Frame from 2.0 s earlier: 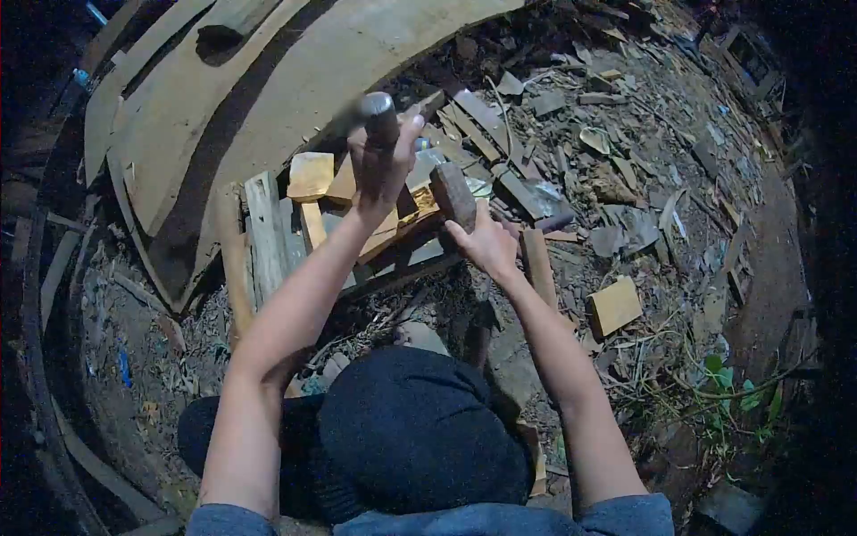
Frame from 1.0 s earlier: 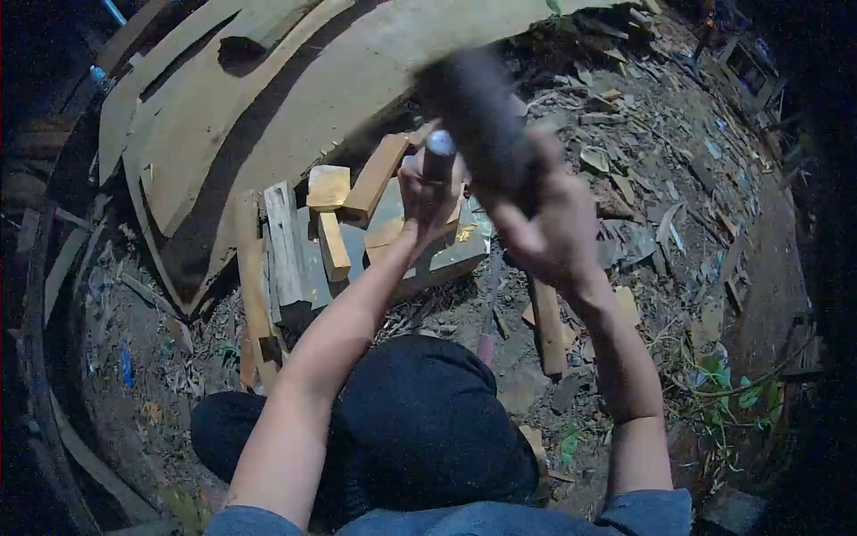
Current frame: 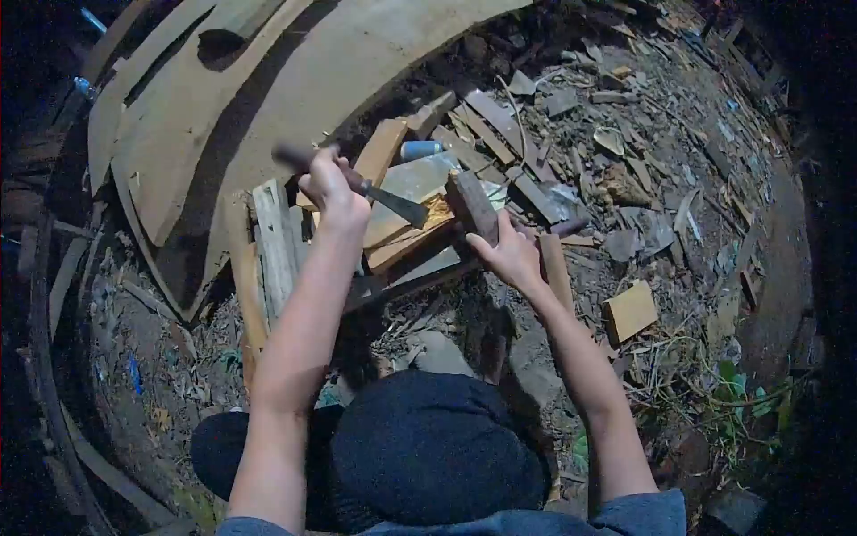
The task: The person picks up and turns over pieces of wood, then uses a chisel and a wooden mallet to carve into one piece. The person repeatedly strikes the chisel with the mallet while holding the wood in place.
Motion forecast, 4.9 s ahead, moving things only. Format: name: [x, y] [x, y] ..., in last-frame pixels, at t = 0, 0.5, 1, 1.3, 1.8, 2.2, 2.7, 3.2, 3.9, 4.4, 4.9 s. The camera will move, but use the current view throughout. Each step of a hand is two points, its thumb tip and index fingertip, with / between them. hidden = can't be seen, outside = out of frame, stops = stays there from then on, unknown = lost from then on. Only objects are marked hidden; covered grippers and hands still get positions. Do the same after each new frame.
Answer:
wood-handled chisel: [354, 182] [365, 159] [384, 138] [394, 144] [412, 143] [421, 144] [413, 143] [409, 144] [421, 149] [443, 161] [439, 189]
dark wooden mallet: [474, 210] [474, 211] [474, 211] [472, 211] [473, 211] [474, 211] [474, 211] [474, 211] [474, 211] [582, 104] [478, 132]
left hand: [325, 139]/[328, 159] [369, 106]/[368, 131] [416, 87]/[407, 112] [426, 106]/[428, 134] [446, 112]/[436, 132] [455, 120]/[448, 138] [452, 118]/[442, 134] [445, 115]/[436, 135] [456, 124]/[449, 142] [475, 144]/[461, 153] [475, 154]/[466, 165]
right hand: [471, 238]/[498, 213] [469, 240]/[500, 217] [468, 241]/[501, 214] [468, 241]/[500, 214] [469, 240]/[500, 215] [470, 241]/[499, 215] [471, 241]/[499, 217] [470, 241]/[498, 218] [469, 241]/[497, 218] [541, 169]/[561, 114] [501, 212]/[535, 128]

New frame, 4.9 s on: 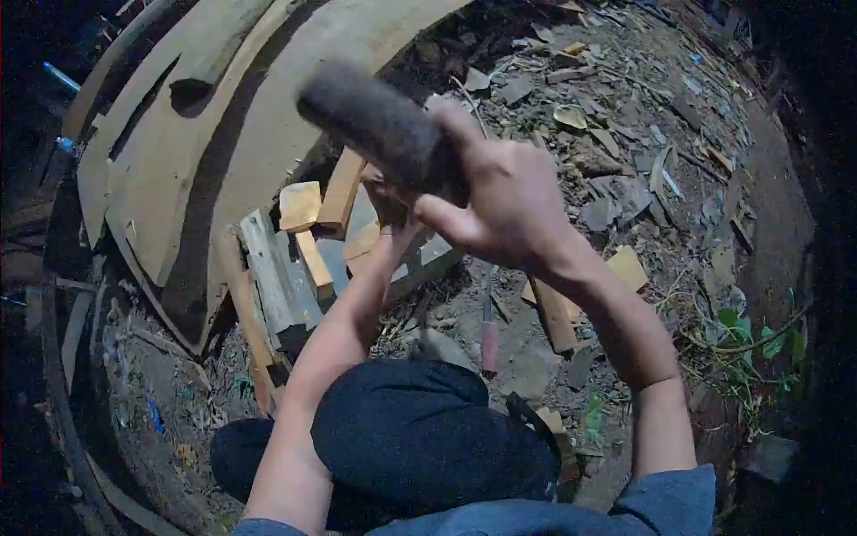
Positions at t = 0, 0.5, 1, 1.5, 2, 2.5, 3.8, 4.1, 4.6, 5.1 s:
wood-handled chisel: [396, 192] [424, 208] [373, 159] [330, 164] [358, 145] [377, 150] [400, 169] [385, 170] [350, 160] [326, 166]
dark wooden mallet: [391, 134] [478, 210] [523, 195] [486, 234] [483, 239] [475, 196] [480, 100] [441, 130] [424, 183] [425, 184]
left hand: [424, 154]/[418, 165] [463, 192]/[453, 185] [393, 140]/[393, 148] [334, 121]/[332, 139] [385, 123]/[384, 142] [403, 135]/[396, 148] [423, 156]/[417, 162] [414, 157]/[404, 169] [354, 123]/[350, 134] [336, 132]/[335, 149]
right hand: [427, 197]/[440, 118] [498, 259]/[512, 197] [508, 237]/[523, 204] [477, 259]/[494, 236] [476, 265]/[491, 245] [470, 229]/[487, 196] [440, 201]/[463, 129] [433, 175]/[462, 144] [430, 212]/[451, 181] [429, 211]/[451, 182]

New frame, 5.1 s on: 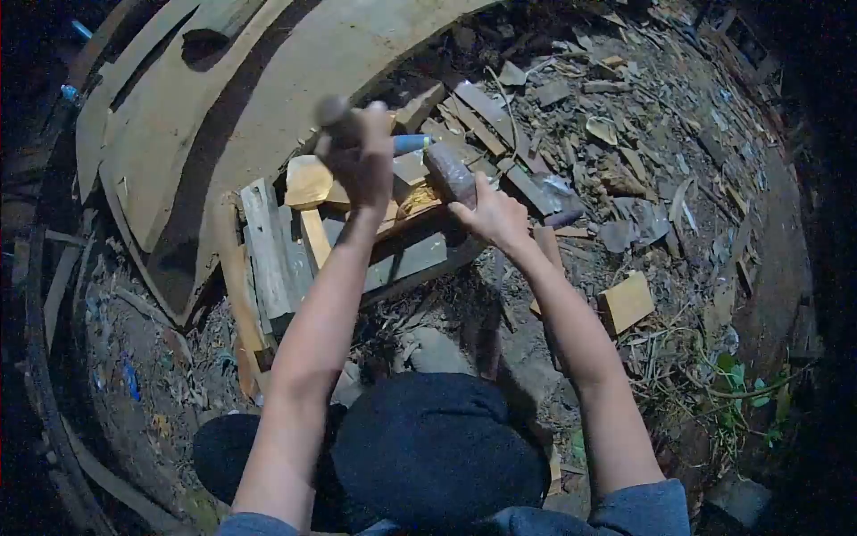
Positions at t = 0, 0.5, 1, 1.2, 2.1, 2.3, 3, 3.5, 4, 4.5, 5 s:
wood-handled chisel: [355, 143] [388, 137] [378, 136] [398, 134] [430, 149] [421, 142] [472, 276] [383, 133] [403, 138] [400, 132] [407, 128]
dark wooden mallet: [453, 177] [452, 176] [452, 177] [461, 166] [479, 101] [480, 116] [461, 192] stops
left hand: [372, 106]/[368, 125] [429, 118]/[425, 131] [415, 115]/[414, 126] [433, 115]/[426, 129] [457, 145]/[454, 144] [459, 140]/[455, 140] [504, 284]/[502, 278] [427, 107]/[418, 123] [442, 109]/[434, 137] [440, 116]/[436, 131] [442, 116]/[437, 133]
right hand: [453, 208]/[480, 179] [453, 208]/[480, 183] [453, 208]/[482, 186] [460, 193]/[485, 173] [479, 195]/[518, 118] [487, 179]/[514, 125] [468, 229]/[489, 202] [464, 229]/[491, 199] [464, 229]/[491, 198] [463, 229]/[491, 206] [463, 229]/[491, 206]

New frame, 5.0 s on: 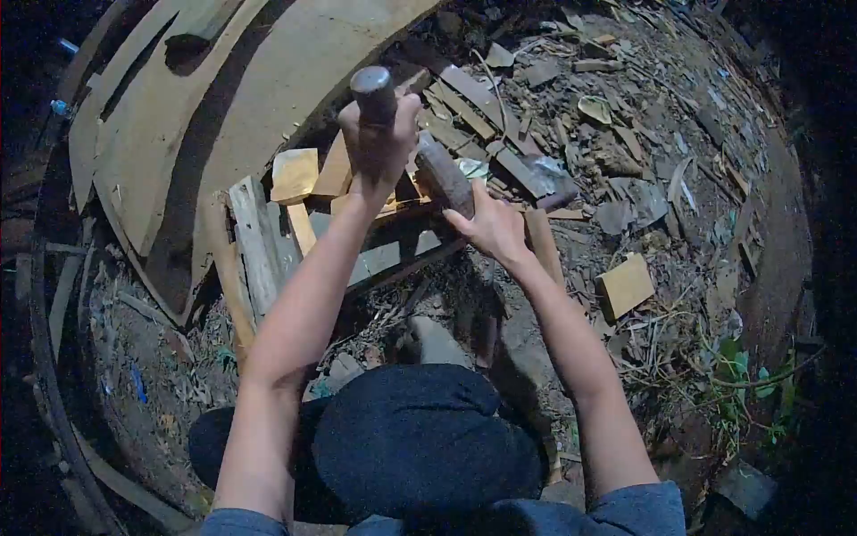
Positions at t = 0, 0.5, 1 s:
wood-handled chisel: [378, 117] [387, 116] [395, 162]
dark wooden mallet: [446, 180] [449, 175] [379, 116]
left hand: [413, 101]/[408, 119] [421, 103]/[411, 118] [446, 114]/[440, 116]
right hand: [448, 215]/[478, 190] [449, 202]/[474, 179] [431, 168]/[447, 97]

